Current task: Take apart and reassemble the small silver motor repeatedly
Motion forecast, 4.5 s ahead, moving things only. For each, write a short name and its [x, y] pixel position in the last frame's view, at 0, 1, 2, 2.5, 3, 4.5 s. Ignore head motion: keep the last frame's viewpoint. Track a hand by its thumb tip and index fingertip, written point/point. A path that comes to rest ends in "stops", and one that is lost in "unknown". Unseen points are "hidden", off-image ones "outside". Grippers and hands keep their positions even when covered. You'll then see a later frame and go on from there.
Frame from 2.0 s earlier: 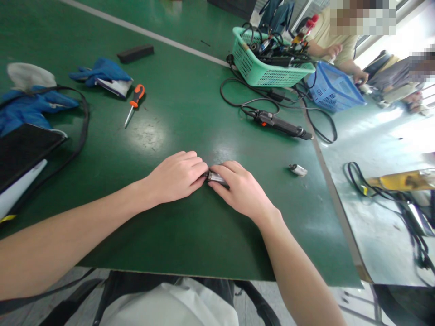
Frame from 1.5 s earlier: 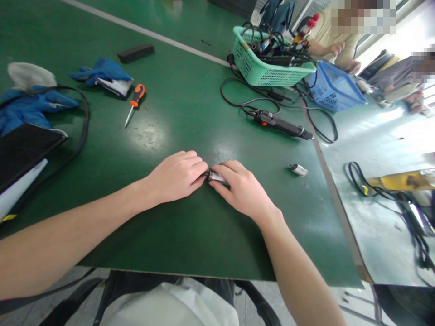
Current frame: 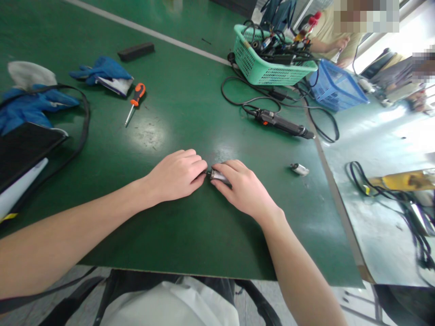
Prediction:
long silver cylindrical motor: [220, 177] [220, 177] [274, 158] [290, 153] [291, 157] [218, 146]
short silver motor with black end: [300, 169] [300, 169] [300, 169] hidden hidden [215, 157]
left hand: [204, 174]/[200, 174] [206, 175]/[201, 175] [209, 180]/[198, 176] [207, 178]/[198, 176] [207, 179]/[198, 177] [199, 171]/[216, 156]
right hand: [214, 181]/[210, 172] [214, 181]/[210, 173] [235, 169]/[224, 165] [286, 154]/[278, 148] [293, 160]/[286, 157] [219, 163]/[212, 153]

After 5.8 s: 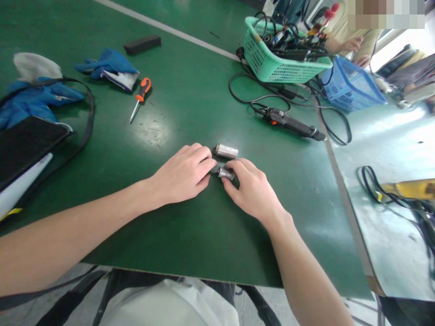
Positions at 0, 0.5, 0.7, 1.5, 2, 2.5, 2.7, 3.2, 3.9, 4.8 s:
left hand: [208, 174]/[211, 169] [212, 176]/[205, 175] [212, 175]/[205, 175] [211, 178]/[204, 178] [210, 177]/[205, 178] [210, 176]/[205, 178] [210, 177]/[205, 178] [210, 176]/[205, 178] [210, 177]/[204, 177] [209, 174]/[205, 174]
right hand: [227, 178]/[224, 172] [222, 180]/[218, 173] [221, 180]/[218, 174] [216, 182]/[213, 175] [218, 182]/[214, 176] [218, 182]/[215, 176] [218, 182]/[214, 176] [218, 182]/[216, 176] stops

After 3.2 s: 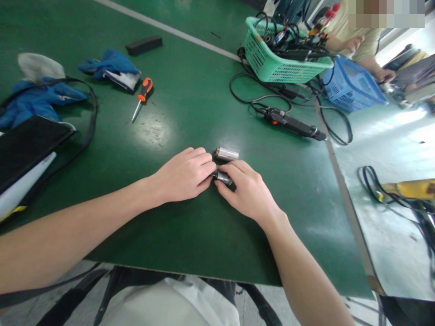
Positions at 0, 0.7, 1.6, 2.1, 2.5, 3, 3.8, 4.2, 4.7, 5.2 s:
long silver cylindrical motor: [226, 154] [226, 154] [226, 154] [226, 154] [226, 154] [226, 154] [226, 154] [226, 154] [226, 154] [226, 173]
short silver motor with black end: [224, 177] [225, 178] [226, 179] [227, 178] [226, 178] [226, 178] [297, 166] [302, 164] [303, 169] [303, 169]
left hand: [211, 175]/[206, 177] [211, 176]/[206, 176] [210, 173]/[206, 173] [210, 174]/[206, 174] [211, 176]/[205, 177] [213, 177]/[206, 179] [216, 182]/[205, 179] [216, 183]/[205, 179] [215, 179]/[205, 177] [211, 171]/[211, 166]
right hand: [219, 181]/[217, 175] [219, 181]/[218, 176] [221, 181]/[219, 177] [222, 181]/[217, 173] [221, 182]/[216, 174] [222, 182]/[216, 176] [293, 168]/[286, 162] [298, 167]/[294, 160] [240, 165]/[243, 142] [232, 179]/[226, 171]

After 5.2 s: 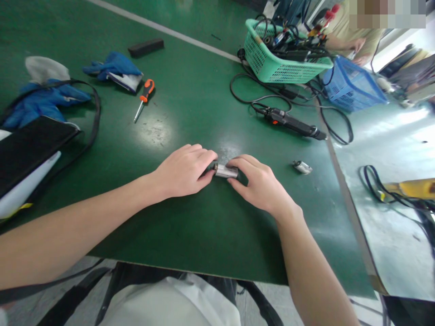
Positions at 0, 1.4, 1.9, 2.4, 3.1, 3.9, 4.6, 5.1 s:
left hand: [211, 170]/[211, 165] [211, 172]/[206, 172] stops
right hand: [232, 178]/[226, 169] [221, 179]/[214, 168] stops

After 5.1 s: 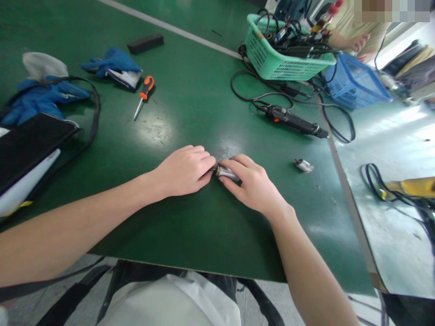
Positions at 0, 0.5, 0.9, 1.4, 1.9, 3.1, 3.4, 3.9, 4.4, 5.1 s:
long silver cylindrical motor: [228, 173] [228, 174] [228, 171] [279, 163] [313, 157] [234, 150] [232, 149] [231, 151] stops
short silver motor with black end: [304, 165] [304, 165] [304, 165] [304, 165] hidden [232, 163] [230, 162] [227, 163] [225, 165] [223, 174]
left hand: [211, 171]/[207, 171] [214, 172]/[207, 171] [218, 182]/[205, 174] [217, 179]/[209, 174] [215, 179]/[209, 175] [214, 175]/[229, 162] [213, 170]/[225, 158] [211, 167]/[224, 154] [209, 166]/[225, 155] [206, 164]/[222, 152]
right hand: [224, 177]/[217, 166] [226, 179]/[216, 168] [230, 181]/[216, 179] [263, 151]/[251, 142] [306, 156]/[306, 152] [242, 166]/[235, 151] [233, 170]/[229, 156] [231, 170]/[228, 164] [228, 171]/[224, 165] [219, 180]/[217, 172]

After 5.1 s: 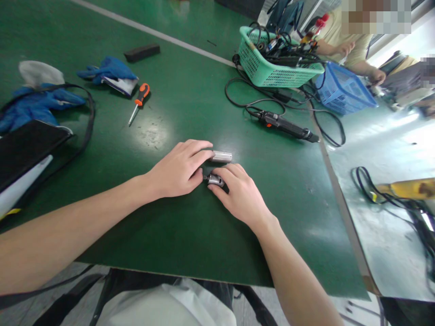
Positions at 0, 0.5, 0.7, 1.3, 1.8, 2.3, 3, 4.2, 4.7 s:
left hand: [199, 169]/[215, 158] [206, 180]/[202, 179] stops

